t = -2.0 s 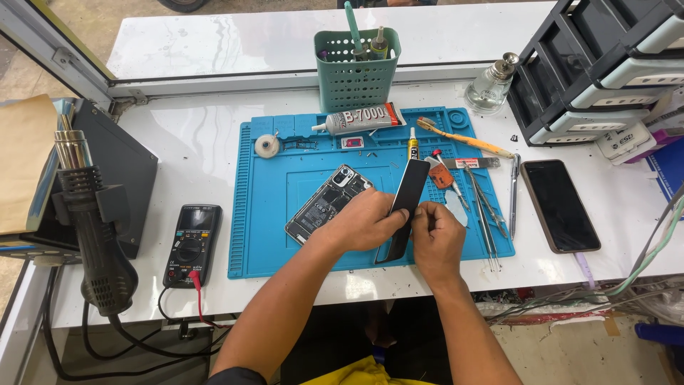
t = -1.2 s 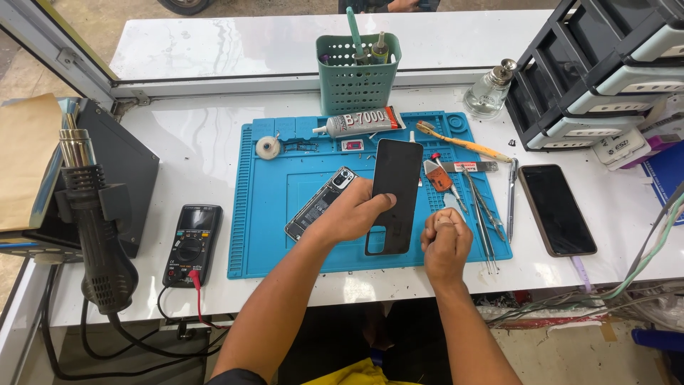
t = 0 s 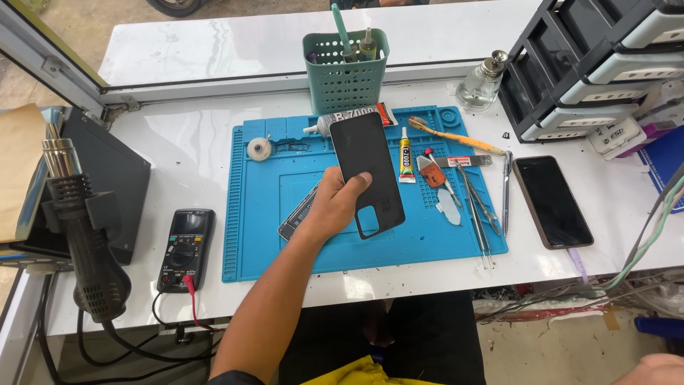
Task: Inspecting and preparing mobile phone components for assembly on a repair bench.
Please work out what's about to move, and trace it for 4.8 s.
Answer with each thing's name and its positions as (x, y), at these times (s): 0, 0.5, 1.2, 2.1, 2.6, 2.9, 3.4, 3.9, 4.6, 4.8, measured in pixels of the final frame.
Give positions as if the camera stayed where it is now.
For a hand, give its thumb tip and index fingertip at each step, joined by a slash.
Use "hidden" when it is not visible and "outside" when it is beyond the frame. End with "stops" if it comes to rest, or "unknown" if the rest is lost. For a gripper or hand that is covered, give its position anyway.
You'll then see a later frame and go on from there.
black phone back cover: (368, 175) (361, 159) (242, 139) (211, 152) stops
opened phone with exposed internals: (311, 212) (311, 212) (311, 212) (311, 212) (326, 219) (328, 217) (365, 185) (360, 195) (359, 203) (354, 207)
left hand: (367, 171)/(381, 170) (369, 163)/(369, 154) (221, 125)/(223, 144) (268, 153)/(237, 134) (350, 227)/(319, 192) (353, 226)/(324, 195) (390, 189)/(376, 160) (379, 177)/(382, 186) (378, 185)/(382, 189) (377, 188)/(383, 189)
right hand: (645, 369)/(629, 355) (606, 300)/(585, 323) (598, 310)/(588, 322) (632, 319)/(627, 320) (653, 332)/(630, 343) (533, 308)/(538, 314) (414, 147)/(401, 154) (413, 170)/(399, 162) (411, 181)/(401, 166) (411, 180)/(401, 168)

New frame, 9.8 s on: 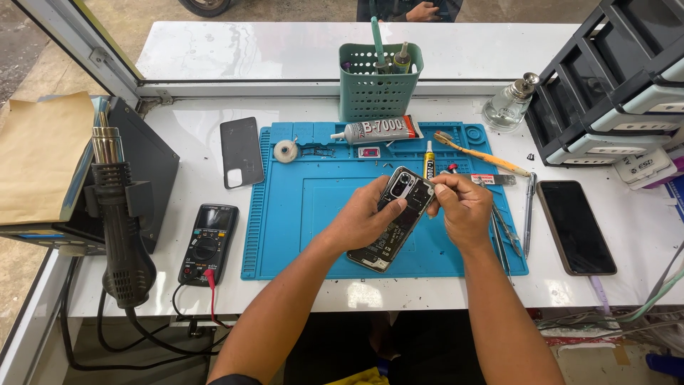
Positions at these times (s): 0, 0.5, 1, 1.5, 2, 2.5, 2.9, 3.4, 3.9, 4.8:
left hand: (402, 200)/(408, 200) (404, 200)/(408, 200) (404, 199)/(407, 199) (405, 197)/(406, 198) (405, 198)/(406, 198) (405, 196)/(407, 197) (405, 197)/(407, 198) (407, 196)/(408, 198) (401, 190)/(403, 193) (395, 185)/(399, 177)
right hand: (439, 187)/(432, 182) (438, 190)/(431, 185) (435, 184)/(429, 180) (433, 184)/(420, 182) (436, 187)/(422, 180) (443, 181)/(424, 177) (436, 185)/(424, 178) (432, 182)/(422, 178) (434, 180)/(428, 177) (539, 351)/(515, 329)

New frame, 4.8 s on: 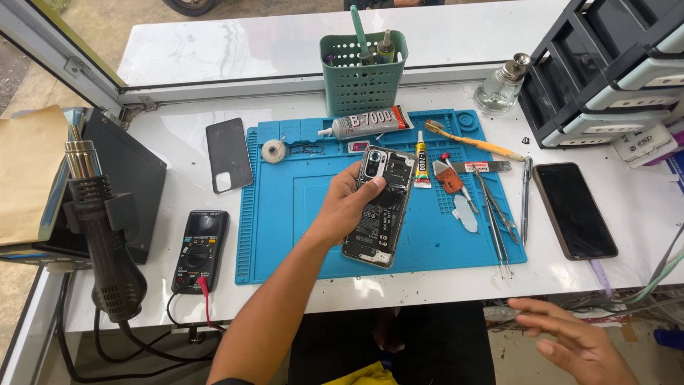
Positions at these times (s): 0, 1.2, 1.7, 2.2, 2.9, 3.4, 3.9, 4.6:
left hand: (382, 179)/(387, 171) (388, 172)/(394, 179) (388, 174)/(395, 177) (388, 176)/(393, 177) (387, 175)/(394, 177) (391, 177)/(398, 180) stops
right hand: (538, 338)/(514, 317) (411, 166)/(399, 167) (413, 179)/(402, 159) (410, 178)/(404, 158) (411, 183)/(405, 154) (412, 176)/(406, 161) (413, 164)/(402, 166) (423, 172)/(405, 157)

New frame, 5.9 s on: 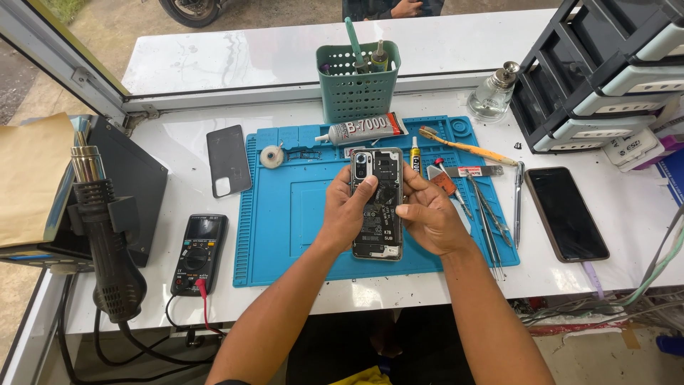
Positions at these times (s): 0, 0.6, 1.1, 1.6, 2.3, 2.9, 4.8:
opened phone with exposed internals: (377, 204) (363, 189) (364, 184) (367, 183) (370, 185) (369, 186) (374, 181)
left hand: (374, 173)/(377, 171) (352, 160)/(358, 157) (346, 162)/(354, 154) (356, 186)/(355, 158) (367, 177)/(363, 157) (380, 187)/(361, 155) unknown
right hand: (394, 211)/(392, 159) (393, 187)/(385, 199) (394, 190)/(382, 195) (385, 201)/(377, 199) (382, 204)/(375, 202) (380, 202)/(372, 197) (384, 193)/(379, 187)

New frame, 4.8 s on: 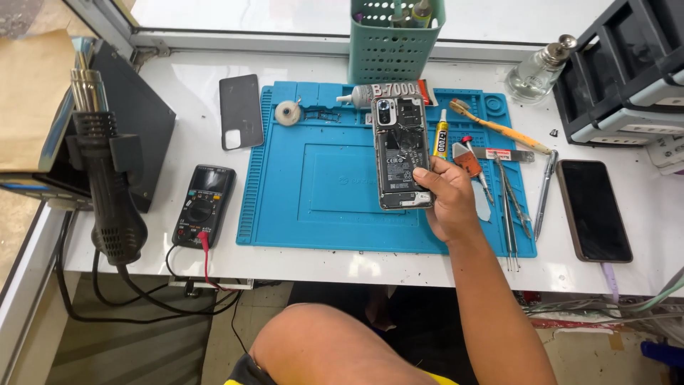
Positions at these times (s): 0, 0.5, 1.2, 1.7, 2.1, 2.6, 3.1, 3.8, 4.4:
right hand: (412, 167)/(407, 160) (411, 166)/(405, 160) (419, 165)/(412, 162) (416, 160)/(412, 159) (433, 144)/(407, 164) (425, 159)/(408, 152) (435, 157)/(411, 153) (419, 164)/(405, 143) (420, 163)/(406, 139)

